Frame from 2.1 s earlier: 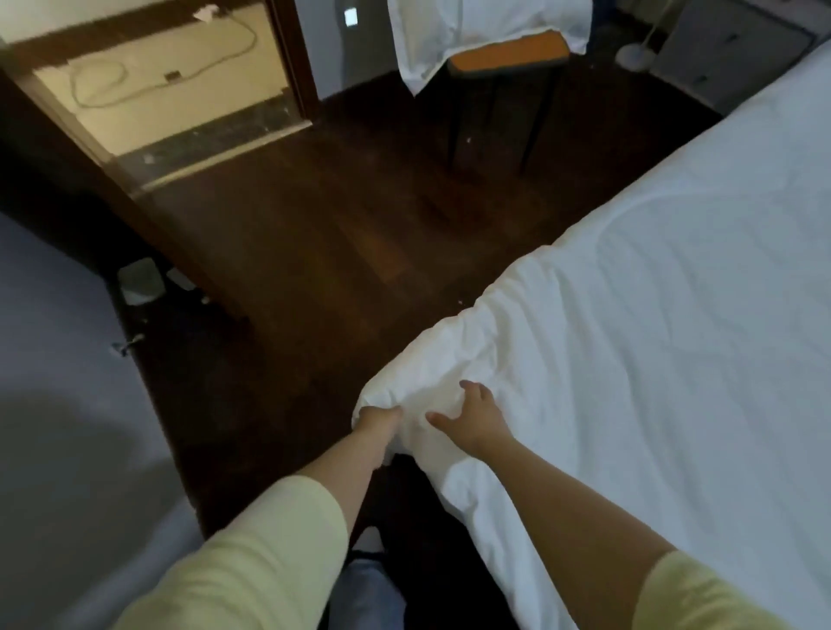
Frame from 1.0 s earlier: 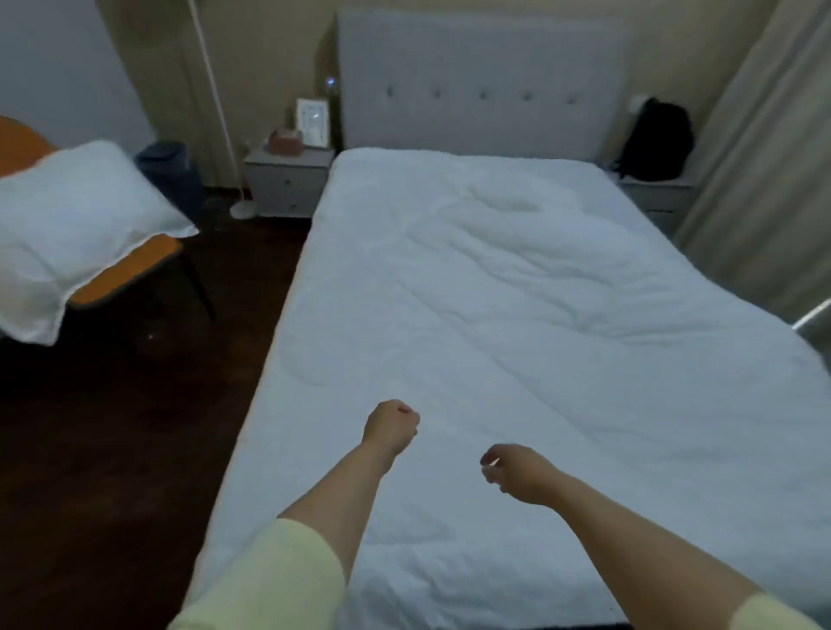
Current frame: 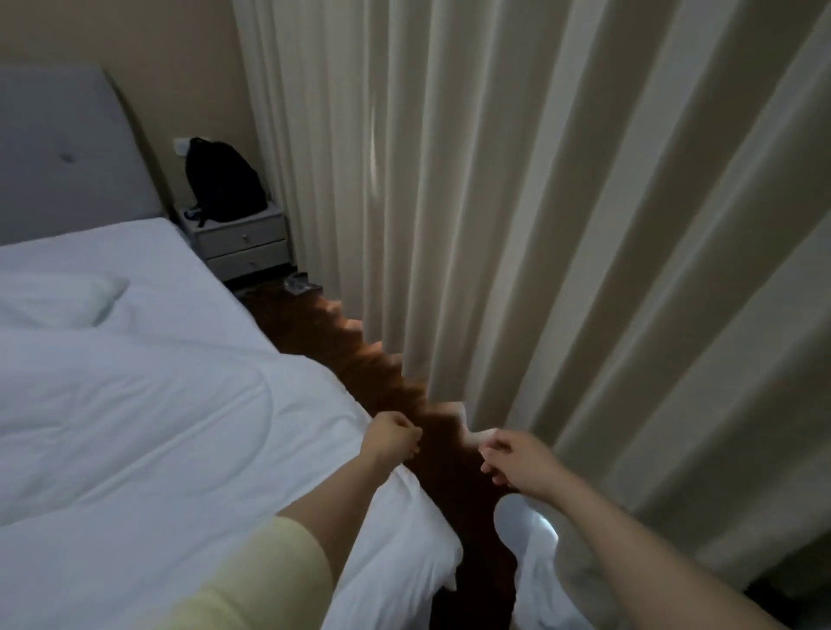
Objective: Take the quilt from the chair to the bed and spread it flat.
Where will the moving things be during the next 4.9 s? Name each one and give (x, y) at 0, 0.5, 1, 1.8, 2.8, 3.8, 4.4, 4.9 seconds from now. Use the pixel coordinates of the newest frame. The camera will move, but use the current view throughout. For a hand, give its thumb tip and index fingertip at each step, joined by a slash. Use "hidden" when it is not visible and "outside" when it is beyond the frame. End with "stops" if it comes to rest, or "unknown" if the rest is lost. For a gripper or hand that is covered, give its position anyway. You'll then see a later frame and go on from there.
white quilt: (169, 448) (169, 448) (169, 448) (169, 448) outside (107, 195) (173, 276) (104, 270)
left hand: (416, 430)/(418, 439) (391, 317)/(398, 316) (297, 239)/(304, 236) (120, 254)/(118, 261) (107, 252)/(66, 253) (199, 211)/(198, 222) (261, 285)/(264, 296) (182, 271)/(176, 283)
right hand: (482, 449)/(477, 457) (444, 302)/(446, 307) (342, 219)/(343, 222) (142, 228)/(136, 236) (78, 214)/(80, 224) (158, 194)/(153, 205) (236, 272)/(230, 279) (126, 249)/(132, 240)

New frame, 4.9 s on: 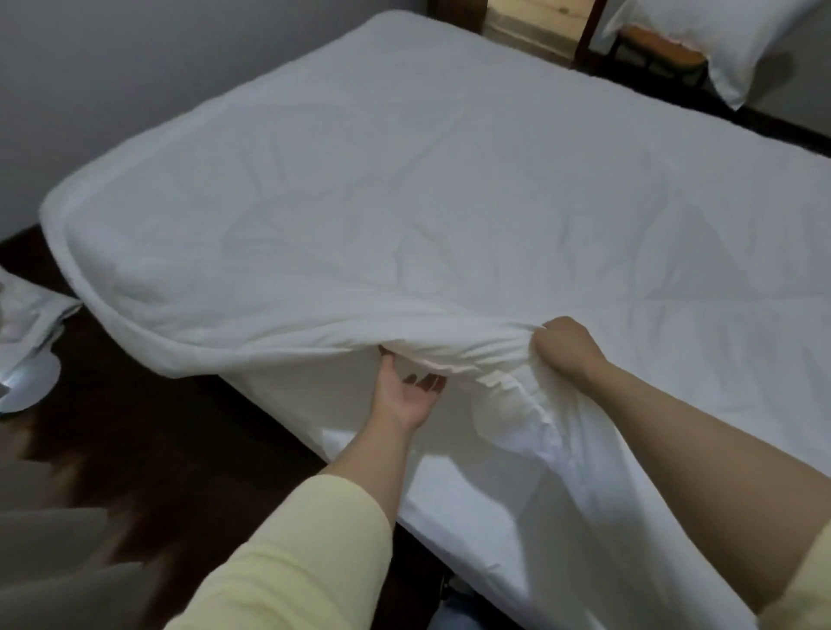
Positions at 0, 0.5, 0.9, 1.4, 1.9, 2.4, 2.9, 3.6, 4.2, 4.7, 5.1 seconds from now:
white quilt: (454, 221) (478, 186) (439, 184) (325, 281) (506, 285) (506, 285) outside outside outside outside outside
left hand: (395, 335)/(421, 349) (399, 250)/(391, 255) (347, 312)/(370, 317) (105, 449)/(104, 426) (125, 583)/(151, 561) outside outside outside outside outside outside
right hand: (546, 341)/(548, 351) (439, 320)/(443, 292) (429, 340)/(426, 336) (183, 523)/(231, 451) outside outside outside outside outside outside outside

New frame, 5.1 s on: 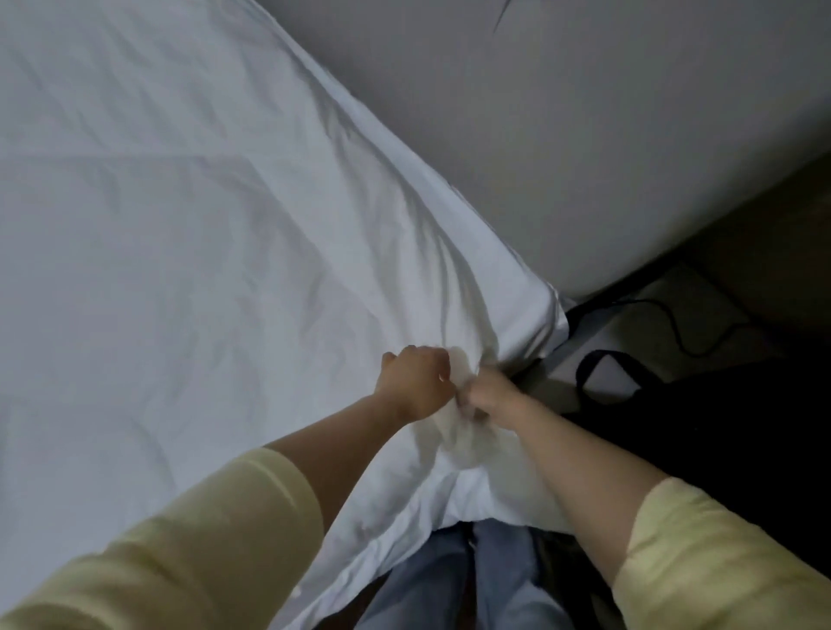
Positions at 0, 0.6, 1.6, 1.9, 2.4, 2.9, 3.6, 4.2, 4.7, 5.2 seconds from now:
white quilt: (195, 273) (220, 275) (279, 264) (254, 251) (232, 213) (138, 273) outside outside outside outside
left hand: (445, 379)/(445, 368) (442, 372)/(422, 370) (491, 342)/(491, 328) (502, 305)/(501, 279) (449, 236)/(457, 244) (415, 296)/(425, 291) outside unknown
right hand: (463, 402)/(460, 391) (478, 409)/(470, 414) (531, 376)/(525, 358) (539, 336)/(539, 328) (520, 283)/(519, 277) (536, 338)/(544, 328) outside outside unknown

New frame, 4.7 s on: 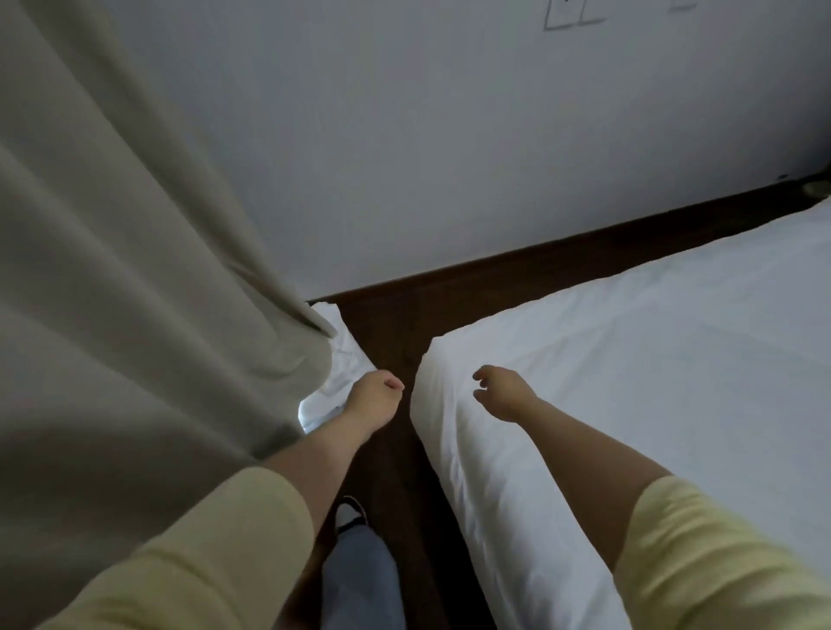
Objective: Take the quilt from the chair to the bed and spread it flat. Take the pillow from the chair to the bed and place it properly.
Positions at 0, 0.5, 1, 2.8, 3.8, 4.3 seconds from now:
white quilt: (662, 390) (554, 322) (604, 268) outside stops
left hand: (393, 389)/(404, 390) (410, 296)/(413, 304) (462, 234)/(462, 245) outside outside outside
right hand: (477, 389)/(476, 373) (446, 341)/(452, 325) (454, 284)/(459, 284) outside outside outside

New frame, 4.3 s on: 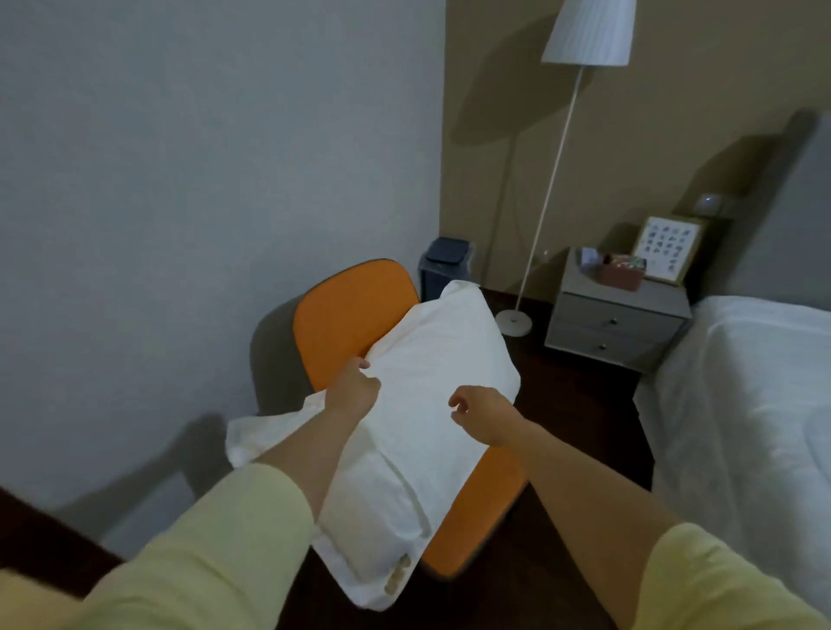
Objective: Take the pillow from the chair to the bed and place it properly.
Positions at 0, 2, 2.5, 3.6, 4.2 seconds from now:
white pillow: (396, 429) outside outside outside outside
left hand: (373, 380)/(366, 365) outside outside outside outside
right hand: (454, 413)/(453, 406) outside outside outside outside

